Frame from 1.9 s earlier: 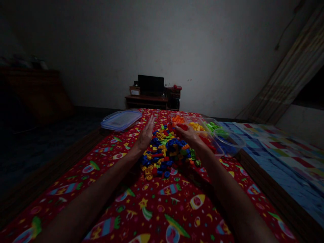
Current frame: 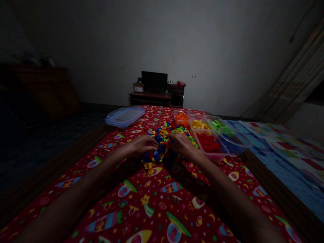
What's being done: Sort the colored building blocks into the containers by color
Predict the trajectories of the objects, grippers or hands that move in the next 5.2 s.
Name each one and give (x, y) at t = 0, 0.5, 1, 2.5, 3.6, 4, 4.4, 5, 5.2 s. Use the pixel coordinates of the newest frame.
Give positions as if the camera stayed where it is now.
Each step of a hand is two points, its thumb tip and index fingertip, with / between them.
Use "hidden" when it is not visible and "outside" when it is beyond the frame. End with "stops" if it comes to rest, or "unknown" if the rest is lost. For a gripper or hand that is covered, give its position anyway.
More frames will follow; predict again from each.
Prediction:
left hand: (156, 149)/(157, 147) (152, 144)/(156, 141) (151, 156)/(153, 155) unknown
right hand: (171, 144)/(165, 140) (174, 143)/(169, 137) (169, 153)/(163, 151) (201, 130)/(201, 127) (176, 140)/(176, 144) (163, 151)/(161, 150) (169, 142)/(168, 141) (170, 151)/(168, 150) (170, 150)/(169, 147)

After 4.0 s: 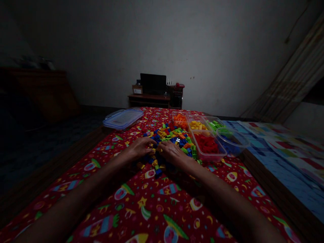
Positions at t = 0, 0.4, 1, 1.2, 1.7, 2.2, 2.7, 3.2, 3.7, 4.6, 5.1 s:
handful of yellow blocks: hidden hidden hidden hidden hidden hidden hidden (168, 143) (167, 145) (168, 141) (201, 116)
left hand: (153, 150)/(156, 145) (150, 146)/(157, 139) (141, 170)/(144, 169) (145, 163)/(145, 164) (165, 150)/(164, 150) (164, 149)/(166, 146) (162, 138)/(162, 140) (168, 137)/(166, 141) (166, 133)/(166, 141) (162, 128)/(172, 129) (150, 129)/(152, 130)
right hand: (161, 152)/(159, 152) (167, 143)/(166, 142) (168, 152)/(166, 151) (168, 151)/(167, 149) (174, 155)/(170, 156) (174, 154)/(173, 159) (170, 144)/(172, 148) (167, 137)/(167, 143) (169, 132)/(165, 137) (166, 135)/(168, 136) (197, 116)/(198, 116)

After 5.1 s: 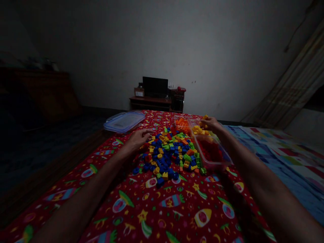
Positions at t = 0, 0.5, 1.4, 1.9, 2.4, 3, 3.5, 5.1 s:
handful of yellow blocks: hidden hidden (163, 132) hidden hidden hidden (176, 139) (206, 123)
left hand: (152, 134)/(155, 135) (148, 142)/(151, 137) (152, 143)/(156, 138) (151, 145)/(156, 142) (152, 142)/(152, 143) (153, 153)/(152, 151) (155, 151)/(155, 148) (149, 159)/(150, 157)
right hand: (200, 121)/(202, 122) (173, 132)/(170, 132) (165, 132)/(166, 136) unknown

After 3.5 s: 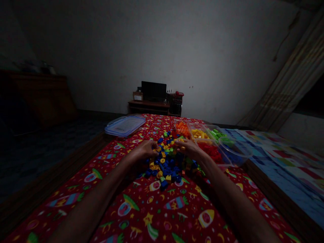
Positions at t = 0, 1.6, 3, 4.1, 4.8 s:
handful of yellow blocks: (178, 142) (205, 126) hidden hidden hidden
handful of yellow blocks: hidden hidden hidden (167, 148) (172, 157)
left hand: (157, 154)/(157, 151) (152, 162)/(153, 161) (154, 157)/(156, 157) (167, 151)/(165, 153) (172, 147)/(175, 136)
right hand: (174, 143)/(176, 144) (200, 120)/(203, 121) unknown

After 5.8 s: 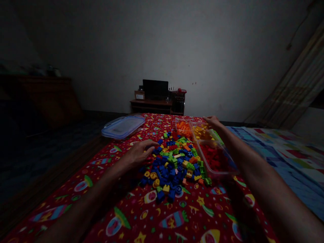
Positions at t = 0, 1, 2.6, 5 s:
handful of blue blocks: hidden hidden (166, 166) (250, 163)
left hand: (155, 148)/(159, 146) (157, 161)/(159, 158) (163, 174)/(167, 163) (184, 176)/(188, 172)
right hand: (202, 117)/(204, 120) (167, 161)/(162, 159) (167, 175)/(165, 166) (250, 124)/(244, 125)

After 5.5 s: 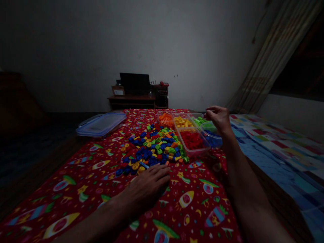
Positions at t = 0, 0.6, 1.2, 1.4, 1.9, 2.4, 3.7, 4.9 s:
left hand: (164, 185)/(172, 181) (157, 182)/(170, 180) (156, 182)/(171, 179) (156, 182)/(170, 180) (156, 183)/(171, 180) (156, 182)/(171, 180) (159, 183)/(170, 181) (134, 168)/(137, 155)
right hand: (205, 111)/(203, 111) (205, 133)/(206, 134) (207, 129)/(204, 127) (208, 129)/(206, 130) (211, 130)/(209, 131) (208, 136)/(207, 137) unknown

